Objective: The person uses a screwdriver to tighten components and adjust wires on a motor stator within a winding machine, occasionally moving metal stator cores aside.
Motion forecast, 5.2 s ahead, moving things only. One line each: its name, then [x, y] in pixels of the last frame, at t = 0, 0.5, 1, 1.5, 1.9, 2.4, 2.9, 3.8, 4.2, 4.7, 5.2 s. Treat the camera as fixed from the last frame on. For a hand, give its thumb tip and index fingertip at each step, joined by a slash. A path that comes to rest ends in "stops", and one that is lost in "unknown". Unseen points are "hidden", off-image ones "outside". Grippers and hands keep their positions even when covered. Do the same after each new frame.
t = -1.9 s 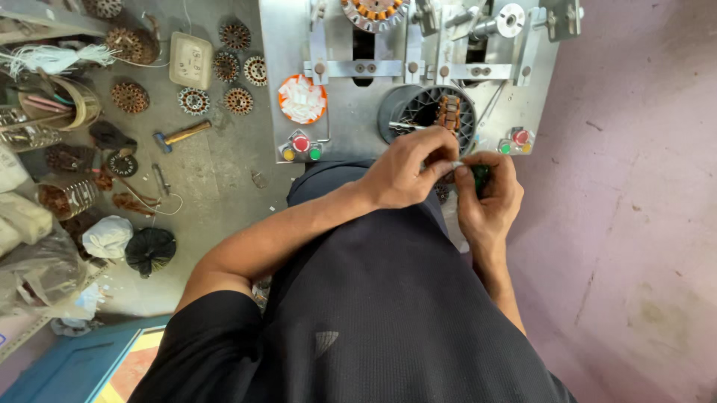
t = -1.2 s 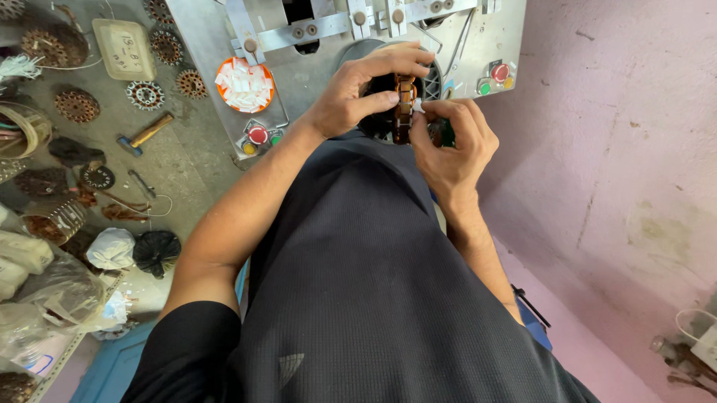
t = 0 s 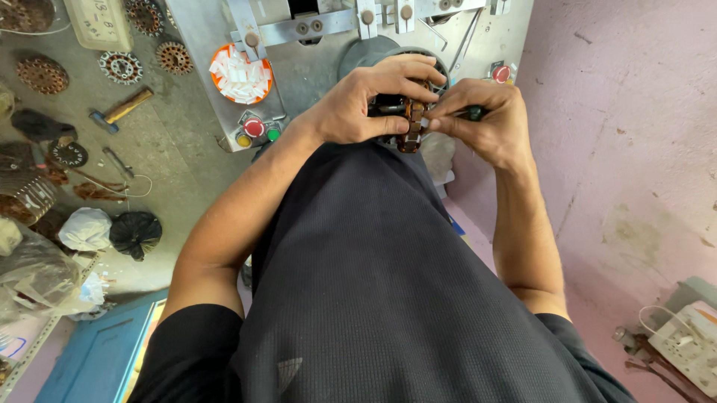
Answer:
green-handled screwdriver: [473, 113] [469, 106] [503, 96] [489, 123] [487, 140] [478, 144] [464, 153] [494, 95] [468, 103] [510, 107] [481, 125]
copper-wound stator on shaft: [414, 119] [416, 115] [414, 109] [419, 100] [417, 100] [414, 108] [415, 108] [414, 109] [415, 111] [413, 96] [413, 96]
left hand: [410, 130]/[431, 101] [408, 130]/[433, 89] [419, 157]/[451, 61] [423, 141]/[449, 63] [407, 105]/[439, 62] [410, 106]/[435, 79] [414, 109]/[431, 85] [414, 102]/[434, 72] [417, 104]/[433, 69] [246, 74]/[238, 63] [212, 66]/[207, 53]
right hand: [429, 127]/[435, 115] [425, 121]/[440, 108] [518, 93]/[540, 74] [472, 122]/[538, 101] [464, 129]/[543, 139] [454, 131]/[531, 142] [443, 133]/[494, 167] [472, 89]/[533, 73] [448, 101]/[474, 85] [529, 80]/[555, 67] [486, 99]/[502, 88]

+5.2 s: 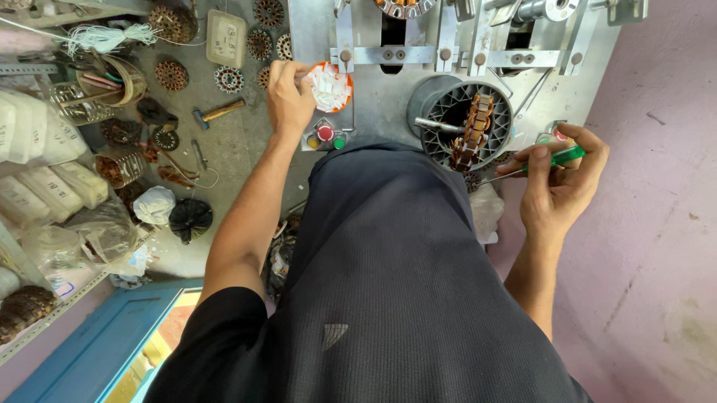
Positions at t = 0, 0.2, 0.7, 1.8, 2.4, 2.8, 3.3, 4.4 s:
green-handled screwdriver: [534, 166] [536, 167] [523, 172] [498, 179] [506, 181] [492, 183] [489, 175] [519, 153]
copper-wound stator on shaft: [474, 131] [474, 131] [474, 131] [474, 131] [473, 143] [476, 140] [474, 143] [470, 148]
small white insulation strip: hidden [309, 78] [354, 82] [475, 165] [484, 151] [483, 151] [479, 151] [472, 157]
left hand: [305, 81]/[304, 71] [305, 80]/[302, 76] [352, 87]/[346, 86] [466, 161]/[474, 154] [475, 168]/[504, 108] [456, 158]/[495, 130] [468, 147]/[491, 136] [463, 158]/[484, 135]
right hand: [543, 142]/[560, 135] [545, 145]/[560, 137] [505, 153]/[501, 142] [481, 163]/[490, 159] [486, 155]/[497, 152] [482, 155]/[491, 156] [480, 156]/[486, 152] [473, 153]/[494, 142]

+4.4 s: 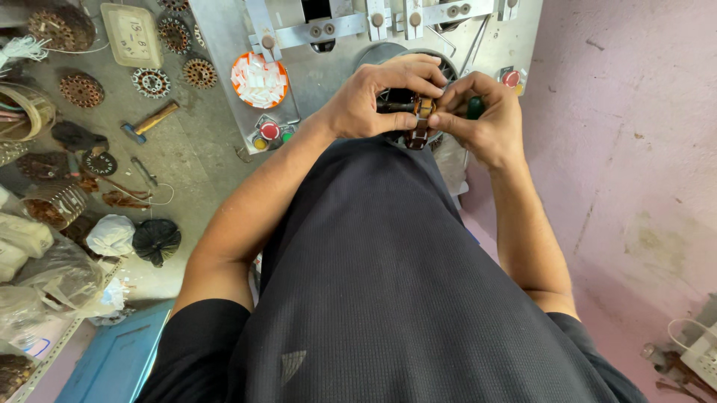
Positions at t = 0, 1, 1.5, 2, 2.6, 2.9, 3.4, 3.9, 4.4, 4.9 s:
green-handled screwdriver: [474, 107] [494, 137] [474, 129] [501, 109] [506, 95] [494, 95] [561, 114] [496, 129] [500, 133] [500, 133]
copper-wound stator on shaft: [422, 114] [442, 100] [442, 103] [437, 111] [436, 111] [438, 112] [425, 100] stops
left hand: [417, 125]/[434, 96] [426, 127]/[462, 53] [428, 108]/[446, 86] [426, 104]/[448, 78] [427, 111]/[439, 88] [428, 112]/[439, 89] [307, 71]/[300, 58] [234, 69]/[226, 53] [231, 66]/[231, 61] [230, 66]/[230, 54]
right hand: [428, 117]/[446, 101] [471, 125]/[538, 139] [453, 119]/[491, 140] [472, 102]/[552, 94] [478, 89]/[541, 71] [467, 98]/[519, 77] [552, 92]/[604, 93] [496, 106]/[514, 98] [499, 107]/[518, 102] [499, 112]/[521, 101]

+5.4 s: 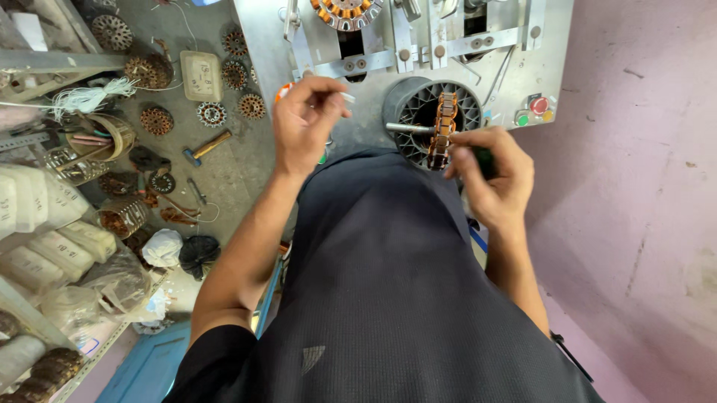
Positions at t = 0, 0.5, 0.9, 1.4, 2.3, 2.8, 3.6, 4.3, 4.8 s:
green-handled screwdriver: [483, 159] [475, 161] [479, 156] [487, 165] [483, 143] [495, 140] [506, 137] [486, 171] [489, 173]
small white insulation strip: [346, 98] [439, 143] [448, 147] [461, 141] [453, 142] [454, 149] hidden hidden hidden
left hand: [340, 100]/[342, 93] [430, 140]/[430, 135] [440, 142]/[442, 138] [436, 142]/[466, 113] [440, 136]/[461, 112] [437, 152]/[464, 111] [443, 183]/[476, 98] [446, 134]/[473, 106] [450, 139]/[464, 119]
right hand: [462, 149]/[460, 136] [442, 147]/[452, 137] [456, 143]/[463, 139] [462, 145]/[473, 140] [458, 144]/[461, 135] [457, 147]/[464, 141] [512, 127]/[538, 105] [469, 157]/[517, 179] [470, 154]/[506, 188]

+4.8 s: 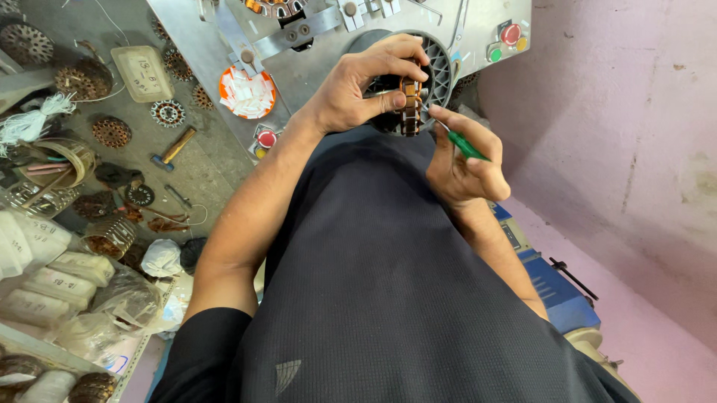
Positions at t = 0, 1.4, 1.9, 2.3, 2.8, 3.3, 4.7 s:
green-handled screwdriver: [456, 139] [460, 71] [502, 85] [495, 82] [490, 131] [438, 134] [458, 137]
copper-wound stator on shaft: [411, 101] [396, 114] [392, 98] [392, 98] [392, 98] [392, 98] [400, 100]
small white insulation strip: hidden hidden hidden [224, 100] [220, 95] [387, 126] [422, 109]
left hand: [409, 106]/[420, 79] [396, 112]/[410, 90] [283, 89]/[276, 80] [221, 101]/[212, 98] [219, 96]/[218, 94] [377, 128]/[378, 111] [387, 107]/[401, 66]
right hand: [433, 119]/[475, 155] [439, 78]/[478, 42] [474, 74]/[543, 64] [472, 78]/[530, 61] [498, 90]/[508, 68] [398, 125]/[403, 118] [429, 113]/[435, 108]

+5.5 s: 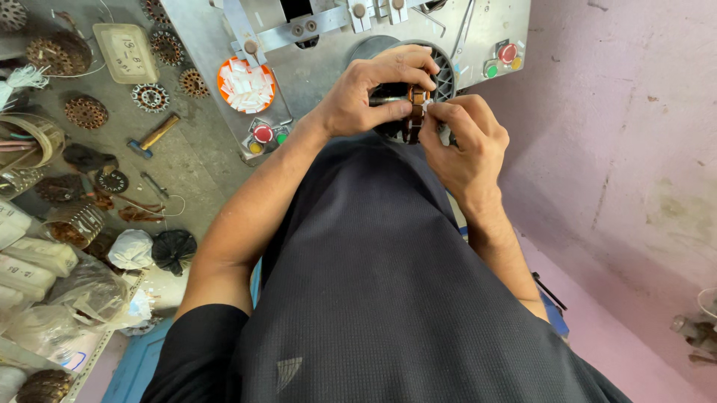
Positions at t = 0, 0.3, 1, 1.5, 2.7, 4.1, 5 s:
green-handled screwdriver: [450, 138] [462, 113] [468, 96] [463, 98] [472, 142] [486, 101] [498, 114]
copper-wound stator on shaft: [414, 110] [414, 115] [411, 115] [409, 117] [420, 94] [419, 99] [423, 103]
small white insulation strip: [427, 105] [423, 112] [422, 114] [413, 119] hidden hidden hidden
left hand: [408, 107]/[426, 87] [410, 107]/[426, 89] [407, 127]/[425, 92] [404, 126]/[421, 93] [407, 104]/[440, 62] [414, 98]/[434, 59] [407, 107]/[436, 78]
right hand: [429, 110]/[432, 107] [432, 110]/[433, 99] [427, 117]/[431, 105] [420, 118]/[430, 106] [449, 129]/[516, 152] [465, 95]/[516, 93] [480, 106]/[549, 101]

